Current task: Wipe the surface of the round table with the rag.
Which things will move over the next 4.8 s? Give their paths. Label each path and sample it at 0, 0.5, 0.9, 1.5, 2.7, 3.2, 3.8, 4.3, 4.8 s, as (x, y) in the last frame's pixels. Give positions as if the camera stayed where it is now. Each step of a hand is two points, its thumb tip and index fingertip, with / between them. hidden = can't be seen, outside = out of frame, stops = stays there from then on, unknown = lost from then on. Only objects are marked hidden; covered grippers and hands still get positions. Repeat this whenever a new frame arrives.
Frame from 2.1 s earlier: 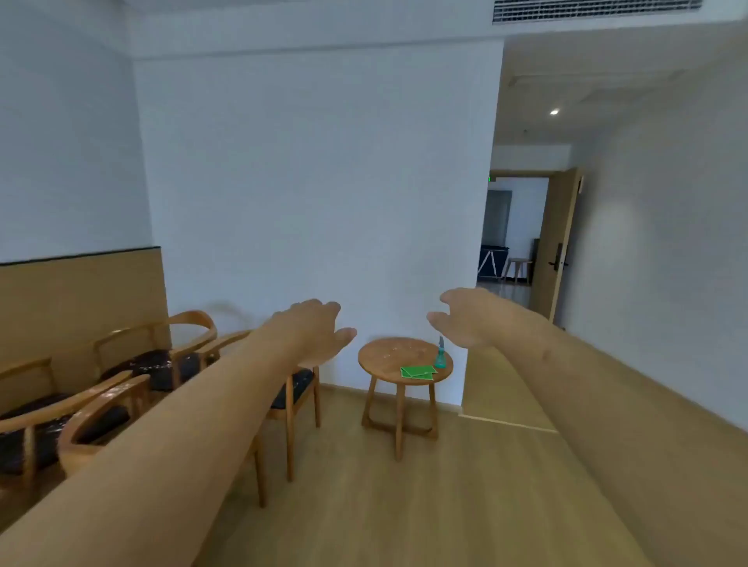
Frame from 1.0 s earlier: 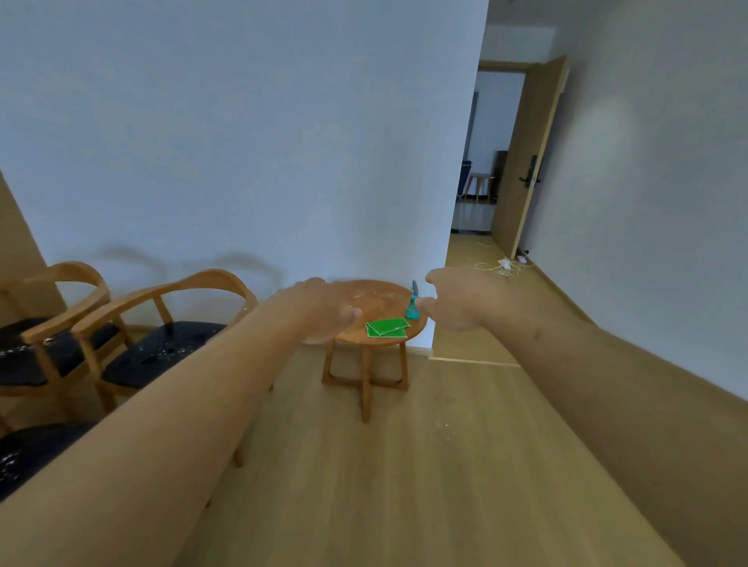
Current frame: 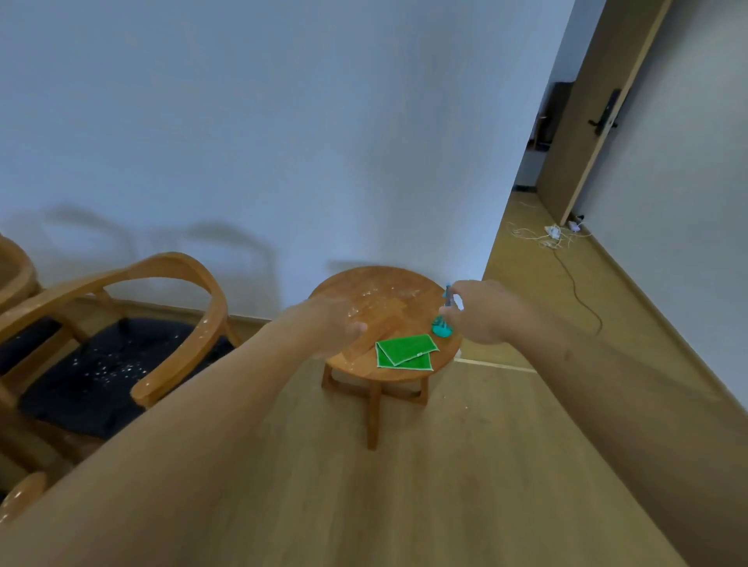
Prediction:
green rag with white trim: (406, 353) (406, 353) (406, 353) (406, 353) (398, 333) (399, 322) (407, 311) (359, 309) (373, 291)
left hand: (362, 321)/(349, 302) (386, 264)/(376, 255) (377, 294)/(370, 300) (372, 331)/(370, 338) (382, 320)/(382, 321) (320, 317)/(306, 309) (303, 314)/(305, 325) stops
right hand: (440, 305)/(450, 300) (436, 248)/(442, 237) (418, 274)/(422, 272) (410, 327)/(413, 328) (395, 335)/(395, 328) (385, 311)/(394, 305) (395, 303)/(404, 300) (340, 314)/(343, 303) (358, 292)/(361, 284)

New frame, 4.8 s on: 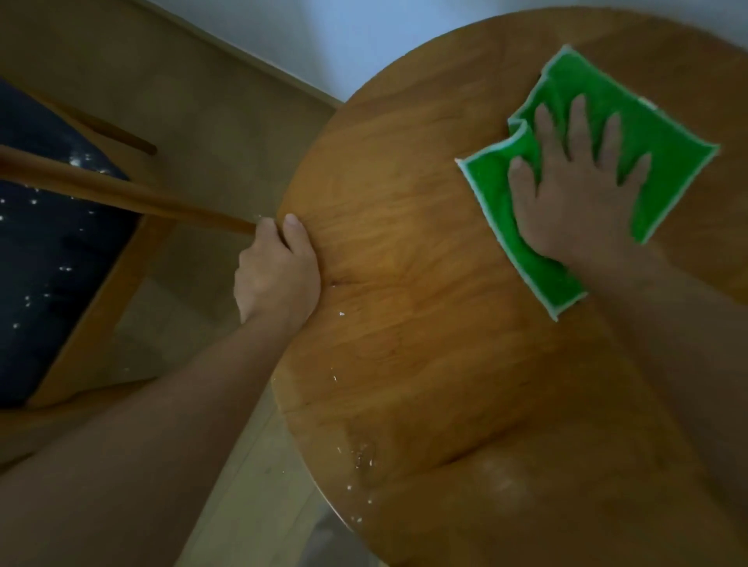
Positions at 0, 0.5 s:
green rag with white trim: (581, 175) (403, 435)
right hand: (516, 160)/(545, 112) (366, 506)/(343, 436)

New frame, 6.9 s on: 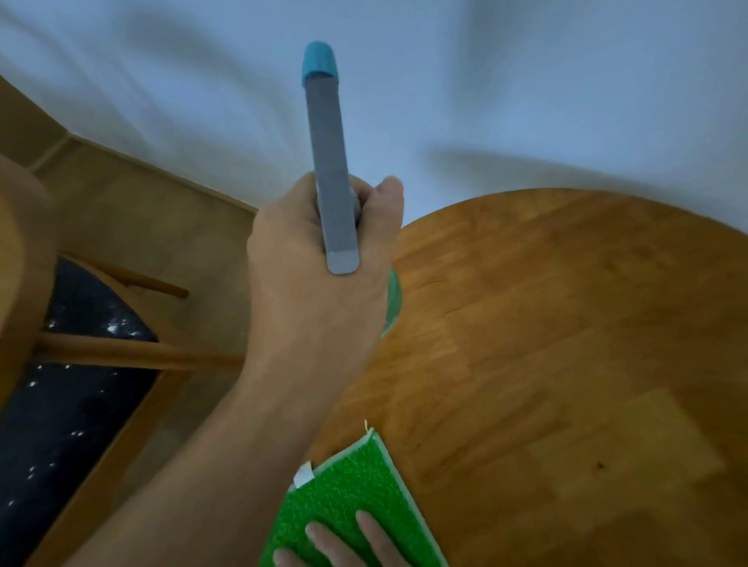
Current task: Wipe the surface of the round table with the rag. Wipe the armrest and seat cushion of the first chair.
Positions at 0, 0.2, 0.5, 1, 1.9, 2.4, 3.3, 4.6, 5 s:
green rag with white trim: hidden (429, 385) (622, 276) outside outside (359, 497) (278, 515) outside outside
teal spray bottle: hidden (392, 232) (460, 240) (581, 238) (620, 246) (620, 246) (620, 246) hidden hidden

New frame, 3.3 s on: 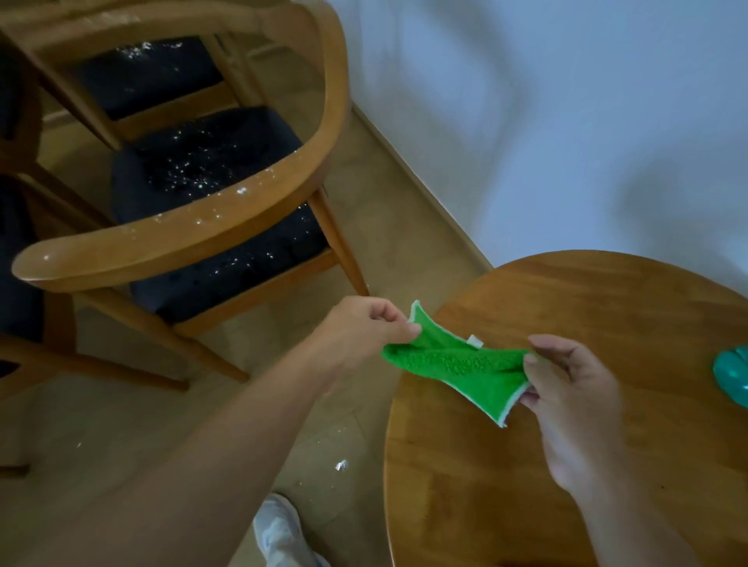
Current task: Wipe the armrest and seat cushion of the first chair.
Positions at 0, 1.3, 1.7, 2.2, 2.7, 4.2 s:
green rag with white trim: (462, 366) (85, 251) (120, 249) (174, 228) (293, 184) (245, 187)
left hand: (424, 326)/(411, 337) (32, 206)/(32, 222) outside/(27, 226) (45, 191)/(98, 220) (56, 198)/(97, 242) (35, 229)/(81, 248)
right hand: (527, 359)/(523, 345) (121, 218)/(123, 206) (20, 271)/(43, 246) (100, 224)/(122, 195) (269, 155)/(284, 160) (209, 170)/(234, 195)

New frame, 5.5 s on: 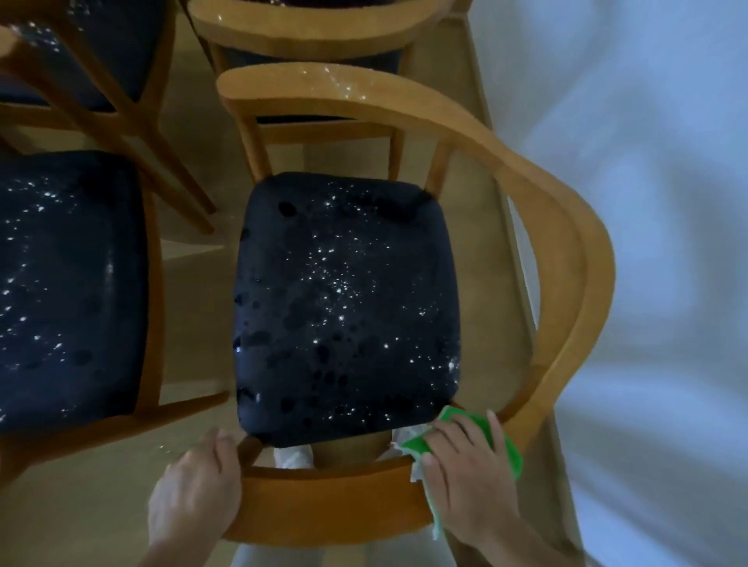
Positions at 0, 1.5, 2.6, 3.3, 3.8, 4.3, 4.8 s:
green rag with white trim: (462, 456) (584, 213) (565, 272) (531, 233) (537, 277) (553, 306) (506, 195)
left hand: (221, 423)/(234, 447) (498, 430)/(491, 424) (510, 423)/(491, 414) (541, 365)/(526, 350) (528, 392)/(515, 368) (514, 345)/(503, 351) (589, 233)/(554, 257)
right hand: (426, 448)/(420, 453) (581, 158)/(566, 168) (537, 311)/(528, 275) (542, 246)/(516, 237) (542, 280)/(528, 280) (550, 311)/(564, 309) (525, 198)/(487, 198)

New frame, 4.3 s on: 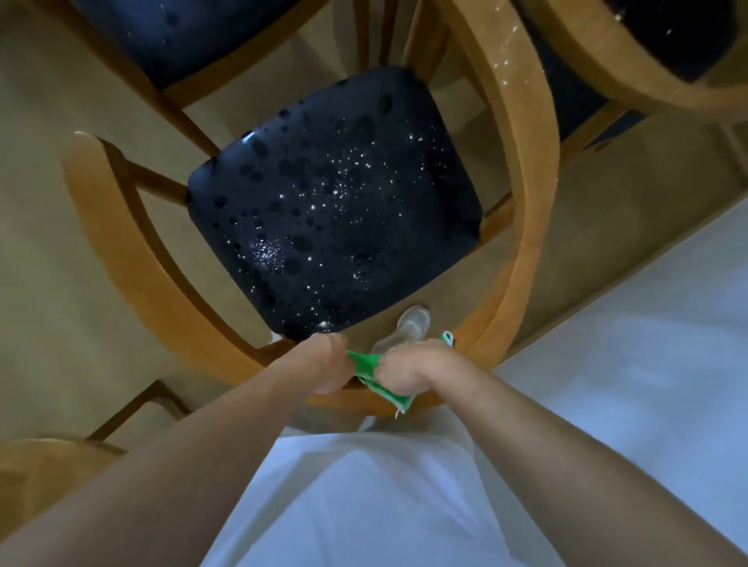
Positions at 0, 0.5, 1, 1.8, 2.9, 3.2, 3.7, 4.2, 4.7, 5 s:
green rag with white trim: (395, 374) (484, 283) (506, 250) (507, 99) (462, 16) outside (377, 72) (364, 113) (334, 160) (335, 164)
left hand: (340, 353)/(338, 351) (473, 372)/(445, 357) (479, 377)/(459, 349) (542, 190)/(526, 166) (423, 102)/(389, 63) (375, 139)/(354, 119) (300, 159)/(285, 149) (261, 199)/(232, 180) (290, 189)/(267, 168) (307, 181)/(304, 154)
right hand: (387, 373)/(398, 386) (484, 298)/(476, 268) (497, 267)/(549, 238) (510, 129)/(536, 73) (458, 20)/outside outside (378, 48)/(363, 47) (344, 132)/(347, 101) (334, 187)/(318, 151) (348, 156)/(324, 131)

